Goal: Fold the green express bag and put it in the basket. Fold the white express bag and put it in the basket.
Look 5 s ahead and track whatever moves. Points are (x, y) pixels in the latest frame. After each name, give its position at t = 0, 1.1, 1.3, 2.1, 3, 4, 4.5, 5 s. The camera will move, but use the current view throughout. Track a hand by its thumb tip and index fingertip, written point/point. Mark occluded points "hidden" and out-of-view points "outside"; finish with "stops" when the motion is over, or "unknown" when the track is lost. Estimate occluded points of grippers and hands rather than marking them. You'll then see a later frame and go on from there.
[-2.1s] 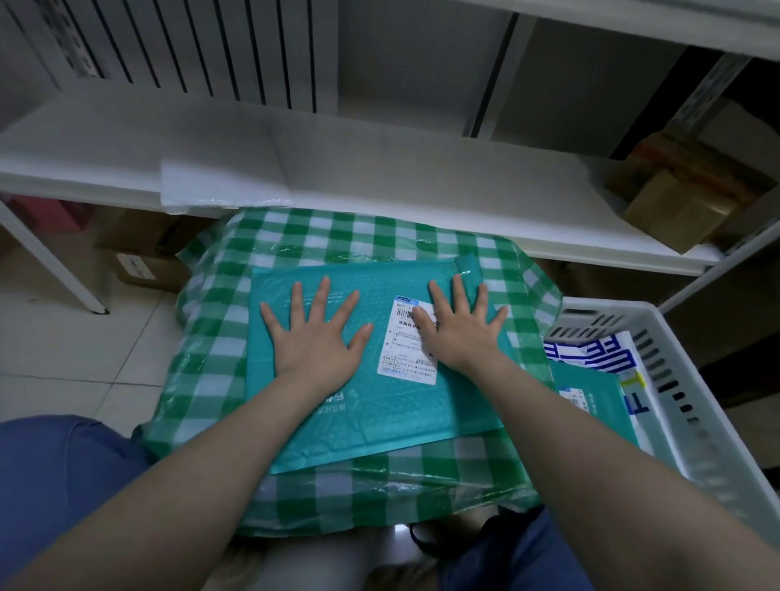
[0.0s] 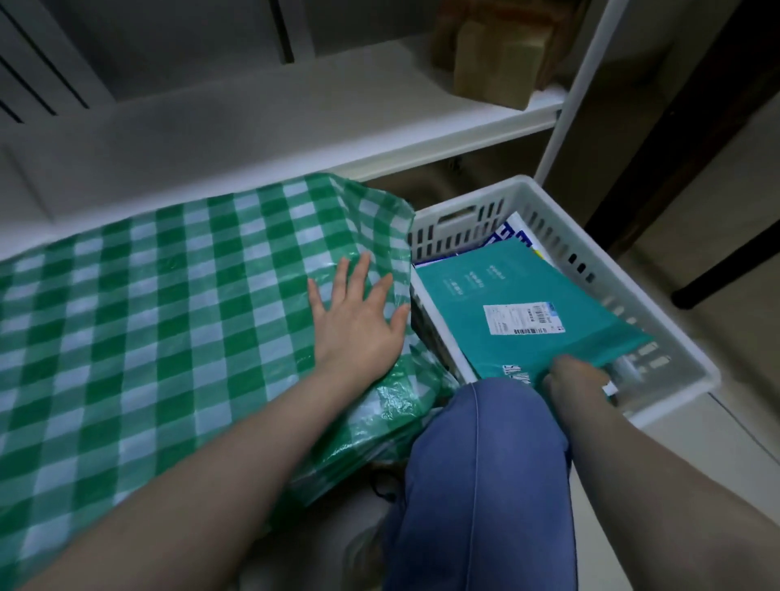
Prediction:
green express bag: (518, 317) (473, 329) stops
white express bag: outside outside outside outside (214, 336) (218, 374) stops
left hand: (405, 299)/(387, 268) (110, 298)/(66, 261) (32, 304)/outside (24, 320)/outside (40, 339)/(6, 308) (178, 352)/(158, 310) (177, 373)/(163, 331) (185, 376)/(166, 332)
right hand: (555, 362)/(547, 362) (173, 224)/(182, 223) (31, 246)/(48, 233) outside (352, 261)/(351, 265) (200, 336)/(227, 287) (183, 376)/(216, 320) (188, 380)/(218, 324)

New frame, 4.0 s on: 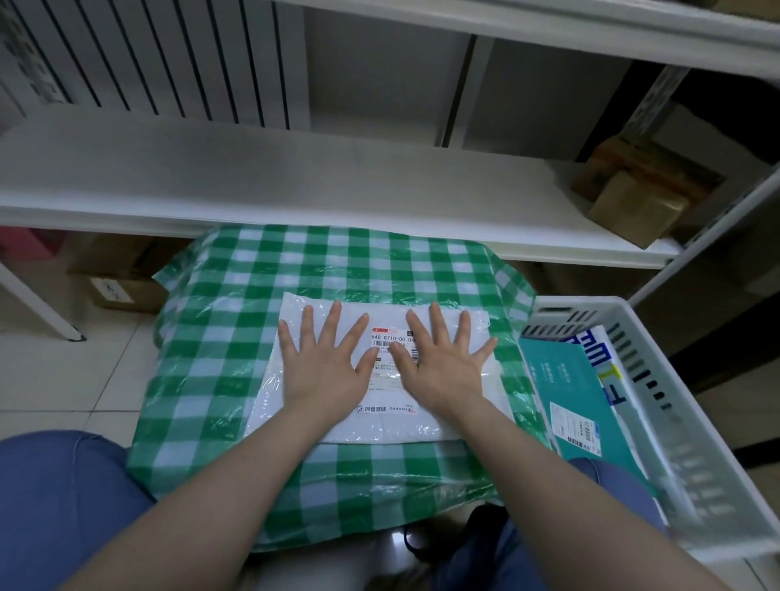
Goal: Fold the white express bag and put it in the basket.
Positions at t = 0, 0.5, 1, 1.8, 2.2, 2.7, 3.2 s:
white express bag: (380, 372) (380, 372) (380, 372) (393, 372) (463, 327) hidden hidden
left hand: (375, 345)/(362, 307) (375, 361)/(365, 325) (378, 366)/(366, 326) (361, 340)/(332, 311) (410, 315)/(381, 277) (536, 358)/(516, 321) (534, 358)/(513, 321)
right hand: (395, 339)/(411, 308) (382, 366)/(400, 330) (384, 370)/(402, 334) (486, 350)/(497, 354) (548, 349)/(556, 334) unknown

